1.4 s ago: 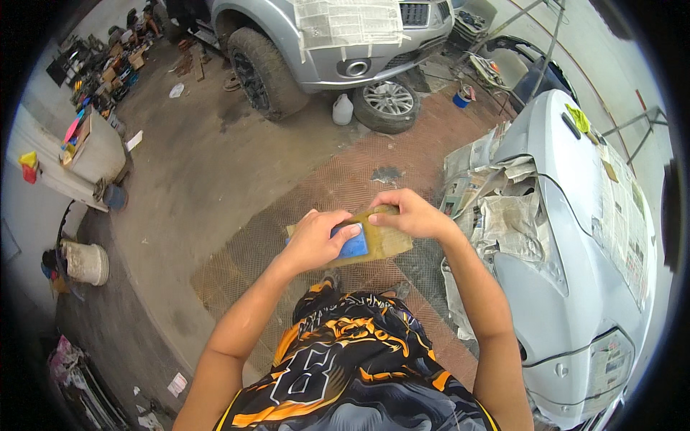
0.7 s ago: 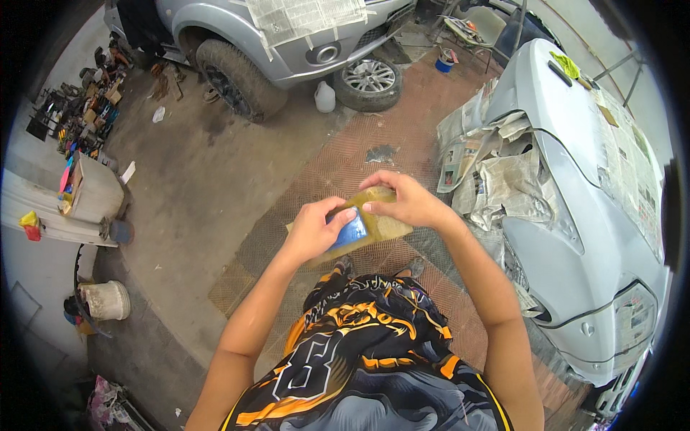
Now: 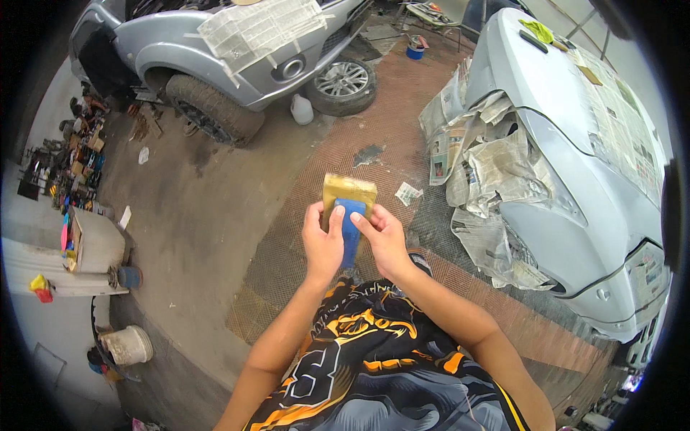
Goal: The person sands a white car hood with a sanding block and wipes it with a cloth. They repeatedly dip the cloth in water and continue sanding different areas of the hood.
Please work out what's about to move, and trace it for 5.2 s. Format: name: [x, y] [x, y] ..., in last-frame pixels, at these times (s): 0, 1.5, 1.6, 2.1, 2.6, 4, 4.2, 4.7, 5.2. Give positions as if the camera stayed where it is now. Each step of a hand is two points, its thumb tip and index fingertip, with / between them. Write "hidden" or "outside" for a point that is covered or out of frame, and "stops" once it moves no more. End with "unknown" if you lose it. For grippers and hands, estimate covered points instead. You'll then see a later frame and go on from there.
blue sanding block with sandpaper: [349, 226] [419, 102] [422, 105] [430, 114] [432, 115] [438, 126] [438, 122] [434, 121] [426, 115]
piece of tan-backed sandpaper: [350, 186] hidden [394, 98] [393, 110] [395, 113] [402, 97] [405, 105] [402, 97] [406, 95]
left hand: [341, 208]/[333, 204] [407, 85]/[406, 86] [407, 85]/[407, 87] [421, 96]/[417, 99] [422, 99]/[417, 100] [411, 91]/[410, 90] [412, 91]/[412, 100] [416, 98]/[416, 99] [412, 99]/[408, 103]
right hand: [355, 216]/[353, 204] [414, 92]/[417, 90] [416, 92]/[419, 92] [425, 105]/[429, 98] [427, 106]/[430, 99] [426, 111]/[425, 114] [424, 107]/[424, 112] [419, 105]/[421, 110] [414, 102]/[417, 102]

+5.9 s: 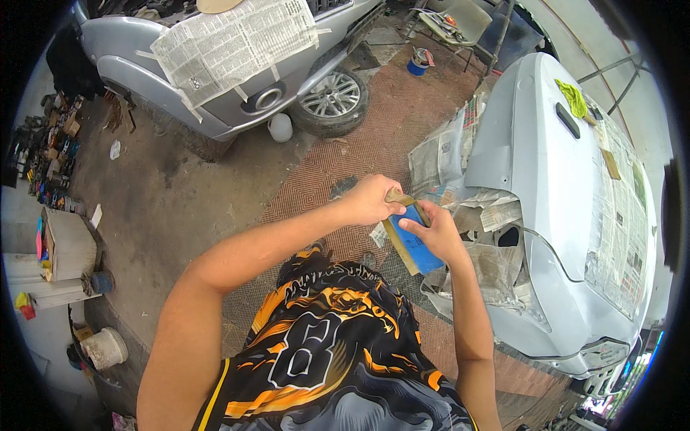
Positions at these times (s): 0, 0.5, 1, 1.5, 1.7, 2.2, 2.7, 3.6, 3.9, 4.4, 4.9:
blue sanding block with sandpaper: [416, 239] [415, 238] [415, 242] [410, 239] [413, 242] [425, 223] [421, 219] [461, 130] [461, 125] [446, 41] [454, 20]
piece of tan-backed sandpaper: [398, 198] [400, 198] [400, 201] [393, 191] [395, 198] [240, 248] [249, 234] [396, 33] outside stops
left hand: [403, 213]/[398, 204] [399, 209]/[396, 203] [395, 213]/[395, 204] [389, 207]/[388, 195] [391, 211]/[394, 197] [245, 240]/[238, 237] [248, 235]/[246, 230] [387, 35]/[387, 32] outside outside [444, 25]/[449, 10]
right hand: [401, 223]/[407, 214] [401, 228]/[403, 216] [402, 229]/[405, 217] [396, 228]/[397, 215] [398, 228]/[399, 215] [440, 205]/[440, 196] [449, 210]/[441, 203] [482, 127]/[473, 124] [481, 122]/[471, 119] [458, 36]/[458, 39] [459, 16]/[461, 20]

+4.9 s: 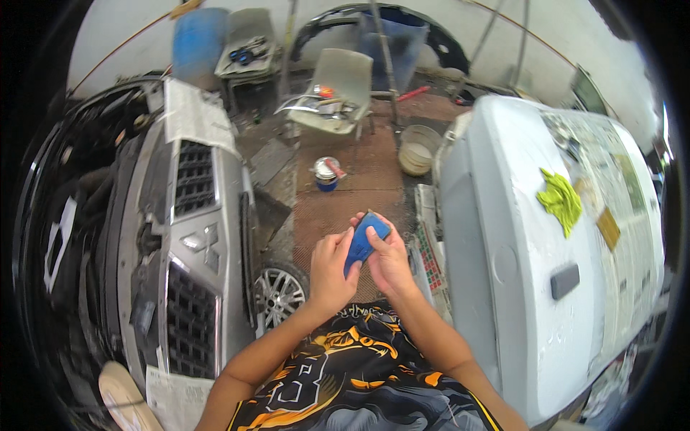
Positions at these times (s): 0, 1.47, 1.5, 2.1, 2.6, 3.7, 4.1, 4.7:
blue sanding block with sandpaper: [364, 239] [367, 218] [367, 217] [378, 150] [403, 119] [427, 120] [354, 116] [364, 99]
yellow-green cloth: [560, 200] [560, 200] [560, 200] [560, 200] [560, 200] [560, 200] [558, 206] [586, 235]
left hand: [356, 266]/[346, 227] [360, 243]/[359, 208] [361, 242]/[360, 207] [372, 163]/[376, 135] [395, 129]/[399, 108] [414, 121]/[434, 108] [360, 109]/[363, 110] [363, 89]/[367, 97]
right hand: [369, 228]/[370, 214] [366, 218]/[372, 211] [368, 215]/[374, 209] [380, 148]/[380, 149] [404, 114]/[405, 118] [473, 144]/[483, 156] [549, 197]/[573, 207] [595, 221]/[600, 235]

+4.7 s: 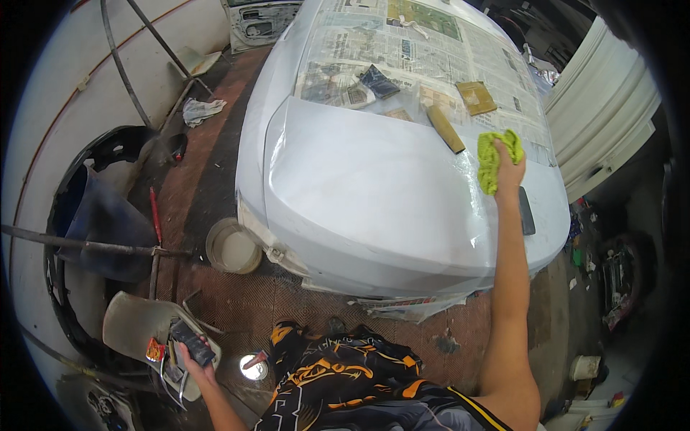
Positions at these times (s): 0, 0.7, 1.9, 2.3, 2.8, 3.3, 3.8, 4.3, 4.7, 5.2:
blue sanding block with sandpaper: [192, 343] [198, 269] hidden [239, 258] [221, 241] [219, 223] [207, 219] [187, 212] [177, 255] [213, 254]
yellow-green cloth: [497, 157] [255, 230] hidden [241, 247] [231, 226] [208, 217] [209, 193] [206, 153] [365, 133] [446, 186]
left hand: [178, 342]/[186, 334] [185, 261]/[192, 250] [248, 263]/[243, 260] [239, 258]/[237, 255] [220, 238]/[216, 239] [217, 226]/[218, 225] [198, 216]/[210, 213] [179, 204]/[184, 202] [163, 247]/[177, 243] [208, 241]/[200, 231]
right hand: [496, 140]/[504, 137] [248, 212]/[261, 194] [264, 268]/[263, 263] [238, 240]/[241, 242] [231, 218]/[234, 214] [193, 226]/[215, 211] [203, 190]/[213, 187] [202, 143]/[214, 140] [337, 141]/[382, 110] [435, 199]/[453, 173]

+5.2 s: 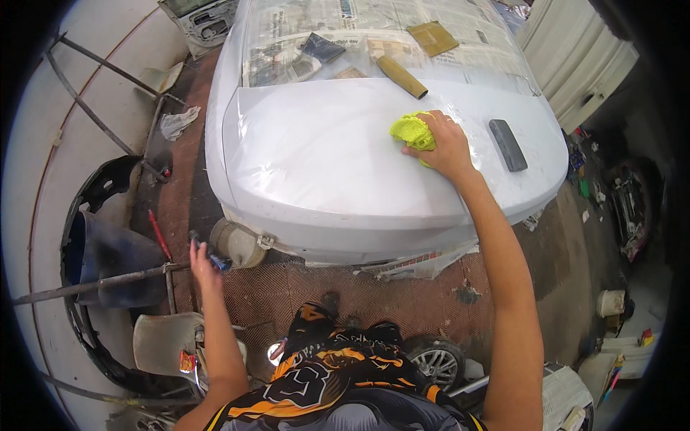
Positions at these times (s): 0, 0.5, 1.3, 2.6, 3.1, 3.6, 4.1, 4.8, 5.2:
blue sanding block with sandpaper: [210, 253] [283, 201] [408, 278] [446, 287] [451, 276] [458, 284] [434, 283] [419, 289] [338, 317]
yellow-green cloth: [415, 134] [429, 157] stops
left hand: [202, 242]/[194, 235] [295, 214]/[286, 191] [416, 293]/[398, 273] [441, 289]/[421, 265] [448, 301]/[444, 272] [444, 290]/[465, 271] [435, 283]/[422, 268] [421, 302]/[420, 282] [351, 325]/[328, 308]
right hand: [406, 148]/[419, 119] [413, 173]/[406, 142] [412, 269]/[402, 260] [452, 284]/[444, 270] [446, 272]/[443, 262] [458, 292]/[454, 263] [445, 297]/[440, 282] [425, 286]/[420, 274] [432, 238]/[447, 199]

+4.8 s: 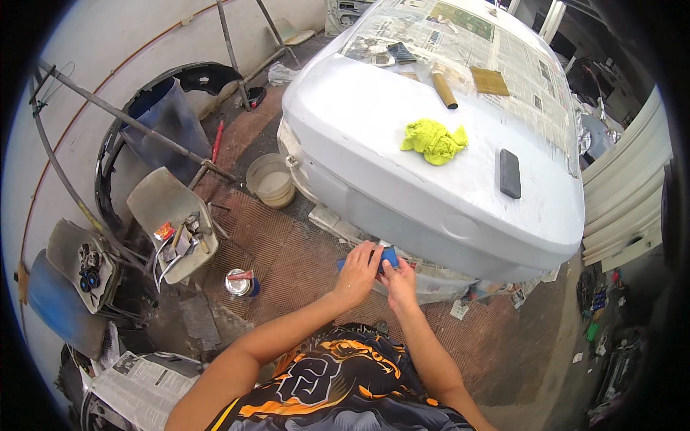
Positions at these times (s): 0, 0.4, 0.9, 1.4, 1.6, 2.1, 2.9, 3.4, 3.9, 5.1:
blue sanding block with sandpaper: [377, 259] [302, 247] [278, 240] [341, 140] [397, 174] [368, 154] [331, 144] [404, 176] [414, 178] [266, 335]
yellow-green cloth: [433, 141] [433, 141] [390, 126] [388, 122] [454, 141] [451, 140] [445, 135] [445, 137] [447, 138] [453, 143]
left hand: [373, 272]/[380, 245] [307, 262]/[300, 234] [279, 233]/[272, 219] [353, 150]/[349, 129] [398, 190]/[413, 171] [380, 169]/[380, 148] [350, 146]/[340, 134] [417, 180]/[413, 163] [425, 189]/[424, 169] [270, 339]/[266, 329]
right hand: [384, 260]/[387, 252] [404, 196]/[432, 176] [374, 133]/[395, 117] [385, 131]/[393, 109] [447, 149]/[457, 131] [444, 149]/[456, 128] [439, 146]/[450, 124] [440, 143]/[451, 124] [440, 147]/[451, 125] [443, 146]/[452, 134]

